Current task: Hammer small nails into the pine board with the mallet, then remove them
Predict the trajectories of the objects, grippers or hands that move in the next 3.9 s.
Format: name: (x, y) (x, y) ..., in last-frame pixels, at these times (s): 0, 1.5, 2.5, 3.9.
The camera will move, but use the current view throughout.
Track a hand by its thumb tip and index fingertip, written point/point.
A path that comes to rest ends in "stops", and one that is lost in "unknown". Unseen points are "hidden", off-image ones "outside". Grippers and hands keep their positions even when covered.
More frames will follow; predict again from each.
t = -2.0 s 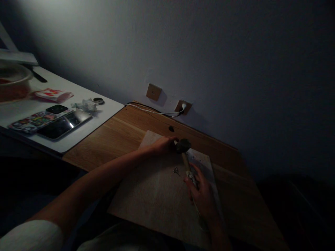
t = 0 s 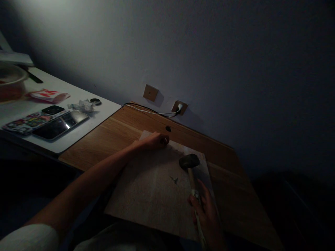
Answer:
mallet with black head and pale handle: (194, 188) (184, 171) (187, 177) (188, 183)
right hand: (192, 191)/(198, 181) (179, 171)/(187, 158) (183, 180)/(190, 166) (185, 188)/(191, 173)

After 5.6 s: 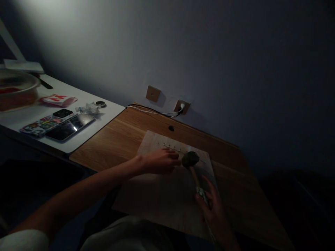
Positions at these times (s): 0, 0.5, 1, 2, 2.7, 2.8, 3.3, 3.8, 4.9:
mallet with black head and pale handle: (198, 187) (198, 188) (198, 188) (198, 188) (182, 170) (179, 165) (174, 161) (180, 171) (174, 188)
small metal nail: hidden (182, 180) (174, 178) (160, 141) stops
left hand: (173, 166)/(177, 164) (178, 179)/(179, 181) (169, 178)/(167, 181) (157, 142)/(162, 142) (158, 143)/(161, 143) (157, 142)/(162, 141) (158, 143)/(162, 134) (157, 144)/(162, 137) (141, 170)/(145, 162)

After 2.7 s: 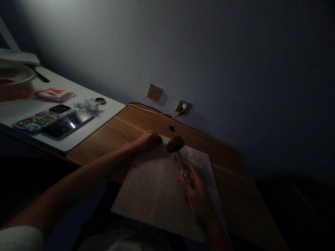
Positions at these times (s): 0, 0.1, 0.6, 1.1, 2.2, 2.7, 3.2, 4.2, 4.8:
mallet with black head and pale handle: (183, 172) (180, 167) (175, 163) (182, 173) (173, 191) stops
square pine board: (168, 183) (168, 183) (168, 183) (168, 183) (170, 182) (210, 190) (238, 199) (163, 182) (158, 183)
small metal nail: (161, 142) (160, 141) (160, 140) (159, 142) (162, 143) (162, 143) (162, 143) (162, 143) (152, 142)
small metal nail: hidden hidden hidden hidden (204, 160) (204, 160) (204, 160) (204, 160) (194, 156)
left hand: (159, 143)/(162, 143) (158, 143)/(162, 141) (159, 143)/(163, 134) (158, 144)/(163, 137) (141, 170)/(145, 163) (183, 201)/(182, 188) (220, 223)/(220, 205) (130, 175)/(138, 175) (147, 142)/(153, 143)
right hand: (180, 174)/(181, 163) (177, 169)/(178, 157) (170, 165)/(172, 153) (179, 175)/(180, 165) (197, 203)/(197, 193) (237, 213)/(236, 209) (278, 225)/(277, 226) (222, 212)/(221, 210) (189, 155)/(192, 159)

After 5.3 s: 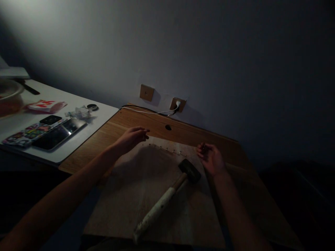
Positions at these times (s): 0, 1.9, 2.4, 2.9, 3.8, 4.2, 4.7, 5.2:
square pine board: (157, 185) (157, 185) (157, 185) (157, 185) (157, 185) (157, 185) (156, 183) (149, 176)
small metal nail: (167, 149) hidden hidden (172, 143) hidden hidden hidden hidden
small metal nail: (174, 151) hidden (169, 143) hidden hidden hidden hidden hidden
small metal nail: (181, 153) (179, 145) hidden hidden hidden hidden hidden hidden
bunch of small metal nails: hidden hidden hidden hidden (164, 150) (165, 165) (152, 168) (152, 168)
left hand: (148, 132)/(149, 133) (156, 146)/(153, 148) (157, 139)/(157, 143) (161, 147)/(160, 148) (169, 152)/(166, 158) (168, 173)/(168, 172) (141, 187)/(144, 184) (114, 182)/(123, 175)
right hand: (204, 143)/(201, 149) (176, 138)/(179, 145) (170, 142)/(172, 144) (172, 141)/(178, 148) (165, 145)/(161, 144) (186, 160)/(183, 158) (208, 194)/(207, 188) (196, 189)/(197, 184)

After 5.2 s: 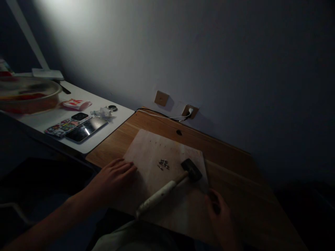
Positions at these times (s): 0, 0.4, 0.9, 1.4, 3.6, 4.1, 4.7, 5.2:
mallet with black head and pale handle: (171, 185) (171, 185) (171, 185) (171, 185) (241, 212) (241, 209) (242, 199) (235, 195)
square pine board: (161, 176) (142, 159) (146, 161) (179, 188) (182, 191) stops
left hand: (131, 176)/(138, 171) (112, 150)/(111, 149) (116, 152)/(115, 148) (146, 184)/(150, 180) (209, 165)/(214, 167) (208, 167)/(213, 167) (209, 167)/(216, 163) (210, 168)/(215, 162)
right hand: (207, 194)/(207, 190) (177, 181)/(177, 174) (181, 183)/(179, 177) (232, 213)/(230, 210) (234, 212)/(230, 202) (232, 207)/(231, 202) (232, 198)/(229, 194) (226, 194)/(224, 188)

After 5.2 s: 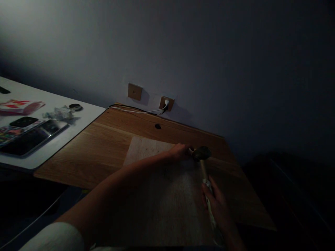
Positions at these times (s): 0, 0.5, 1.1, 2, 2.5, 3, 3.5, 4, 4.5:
mallet with black head and pale handle: (206, 181) (204, 182) (205, 185) (207, 190) (207, 189) (199, 179) (196, 178) (195, 179) (200, 192)
left hand: (188, 158)/(192, 151) (187, 157)/(192, 152) (169, 182)/(171, 179) (180, 154)/(185, 154) (179, 155)/(185, 155) (181, 154)/(188, 150) (180, 154)/(187, 148) (181, 154)/(187, 148) (165, 172)/(167, 170)

